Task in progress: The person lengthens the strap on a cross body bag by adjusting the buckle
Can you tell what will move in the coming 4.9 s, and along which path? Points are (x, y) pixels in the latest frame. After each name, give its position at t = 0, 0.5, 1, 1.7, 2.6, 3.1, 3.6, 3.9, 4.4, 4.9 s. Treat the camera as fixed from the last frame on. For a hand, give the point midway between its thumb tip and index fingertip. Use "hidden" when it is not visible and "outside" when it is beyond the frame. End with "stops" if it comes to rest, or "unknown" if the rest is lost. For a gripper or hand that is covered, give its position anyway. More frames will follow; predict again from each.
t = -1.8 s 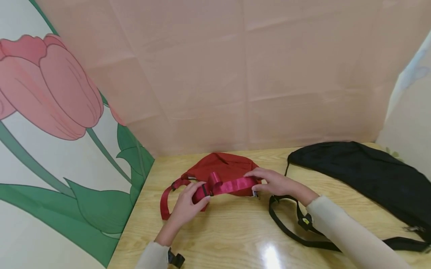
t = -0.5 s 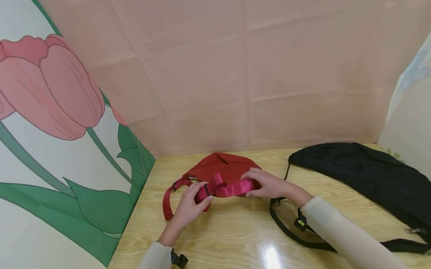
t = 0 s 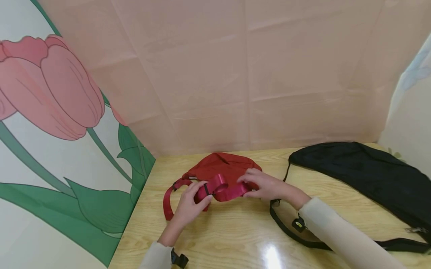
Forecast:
right hand: (248, 190) (244, 193) (244, 192) (247, 188) (250, 186) (252, 186) (253, 185) (253, 185) (255, 184) (257, 180)

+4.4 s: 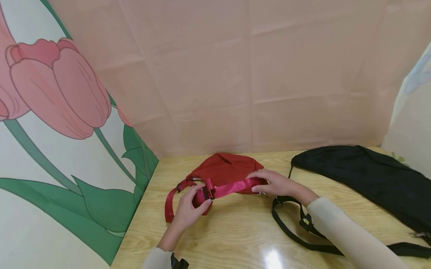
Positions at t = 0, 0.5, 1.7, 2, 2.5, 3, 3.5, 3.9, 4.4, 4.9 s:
right hand: (257, 185) (259, 182) (262, 175) (261, 178) (256, 188) (251, 193) (251, 193) (253, 189) (254, 186) (256, 184)

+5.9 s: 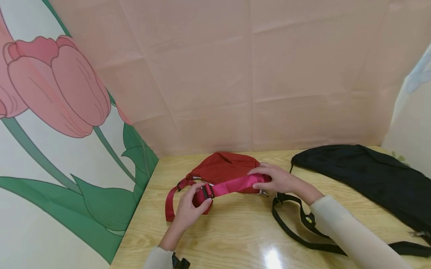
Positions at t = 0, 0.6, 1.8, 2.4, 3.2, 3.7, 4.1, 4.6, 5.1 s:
right hand: (259, 182) (260, 180) (263, 179) (265, 185) (261, 203) (265, 212) (262, 211) (254, 220) (240, 244)

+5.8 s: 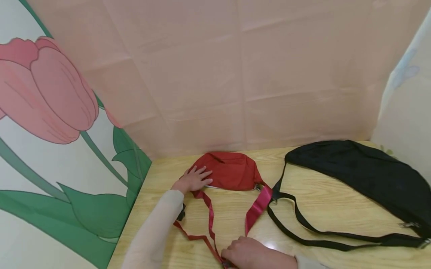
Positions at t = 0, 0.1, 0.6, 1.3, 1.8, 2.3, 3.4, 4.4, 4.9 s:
red crossbody bag: (224, 171) (221, 171) (203, 170) (181, 173) (177, 175) (176, 173) (173, 173) stops
left hand: (219, 176) (217, 176) (197, 180) (174, 187) (174, 186) (172, 185) (194, 179) (291, 200) (340, 230)
right hand: outside outside (249, 268) (264, 247) (259, 241) (259, 233) (268, 215) (340, 211) (389, 226)

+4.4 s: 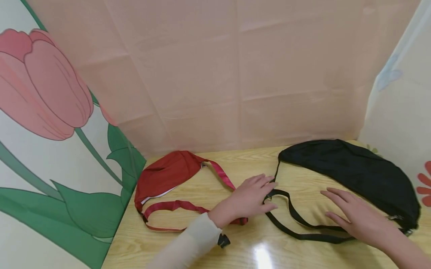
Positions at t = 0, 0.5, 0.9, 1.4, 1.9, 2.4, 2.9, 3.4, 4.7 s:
black crossbody bag: (356, 167) (356, 167) (356, 167) (356, 167) (356, 167) (358, 169) (354, 169) (347, 169) (340, 169)
left hand: (286, 195) (332, 222) (358, 234) (362, 235) (349, 234) (338, 225) (322, 212) (312, 208) (334, 211)
right hand: (332, 206) (376, 218) (404, 232) (412, 235) (410, 238) (402, 235) (389, 220) (367, 212) (350, 207)

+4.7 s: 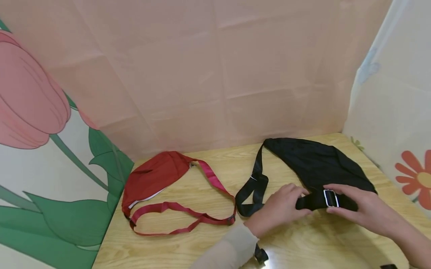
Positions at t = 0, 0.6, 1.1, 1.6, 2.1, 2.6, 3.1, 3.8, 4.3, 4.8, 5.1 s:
left hand: (318, 205) (327, 201) (333, 200) (327, 202) (331, 203) (324, 205) (328, 204) (328, 205) (335, 210) (334, 206) (335, 204)
right hand: (333, 201) (334, 201) (336, 201) (335, 202) (336, 201) (336, 201) (336, 201) (337, 201) (342, 204) (347, 202) (347, 200)

